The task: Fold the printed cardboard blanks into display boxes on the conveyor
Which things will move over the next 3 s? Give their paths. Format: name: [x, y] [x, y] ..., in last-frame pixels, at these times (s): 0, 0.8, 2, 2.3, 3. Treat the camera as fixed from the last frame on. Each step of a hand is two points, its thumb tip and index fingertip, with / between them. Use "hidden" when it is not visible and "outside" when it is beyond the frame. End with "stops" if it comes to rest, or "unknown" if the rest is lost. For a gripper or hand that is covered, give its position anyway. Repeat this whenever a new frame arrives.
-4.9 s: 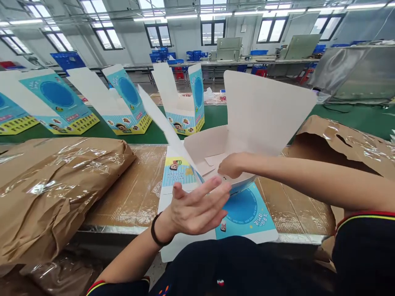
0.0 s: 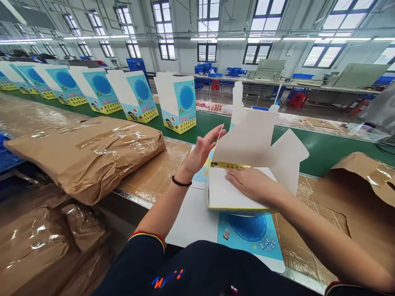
blue and yellow printed cardboard box: [250, 169] [242, 173] [232, 179] [249, 176] [305, 131]
left hand: [211, 135]/[225, 127] [222, 152]/[224, 133] [217, 154]/[213, 140] [199, 148]/[196, 135] [193, 174]/[188, 166]

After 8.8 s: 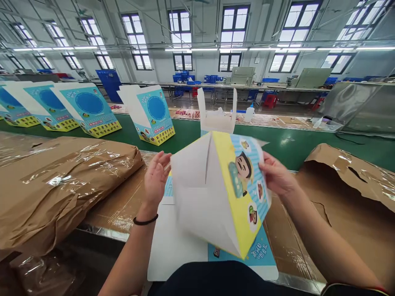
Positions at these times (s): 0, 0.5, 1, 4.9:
blue and yellow printed cardboard box: [219, 189] [274, 148] [292, 135] [208, 119]
blue and yellow printed cardboard box: [197, 251] [197, 251] [197, 251] [226, 180]
left hand: [162, 162]/[165, 155] [179, 186]/[173, 179] [177, 187]/[172, 179] [190, 157]/[196, 151]

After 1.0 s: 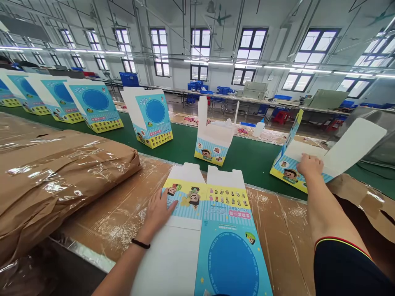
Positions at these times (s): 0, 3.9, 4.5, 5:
blue and yellow printed cardboard box: [309, 160] [211, 140] stops
blue and yellow printed cardboard box: [202, 234] [225, 207] [222, 203] [216, 188]
left hand: [172, 200]/[168, 189] [188, 173]/[196, 166] [200, 175]/[203, 159] [196, 168]/[196, 158]
right hand: [301, 159]/[303, 153] [229, 207]/[224, 205] [220, 210]/[218, 211] [259, 193]/[248, 184]

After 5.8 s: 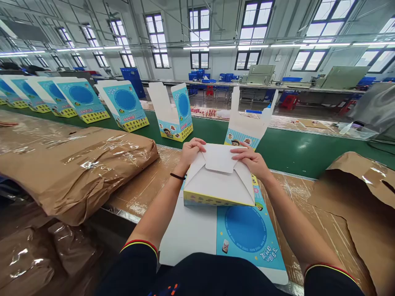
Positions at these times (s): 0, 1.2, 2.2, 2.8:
blue and yellow printed cardboard box: [219, 174] [225, 197] [311, 137] [316, 142]
left hand: [201, 149]/[203, 151] [204, 171]/[202, 148] [189, 185]/[188, 176] [182, 182]/[177, 178]
right hand: [239, 157]/[232, 158] [251, 159]/[242, 168] [290, 145]/[293, 148] [276, 151]/[278, 156]

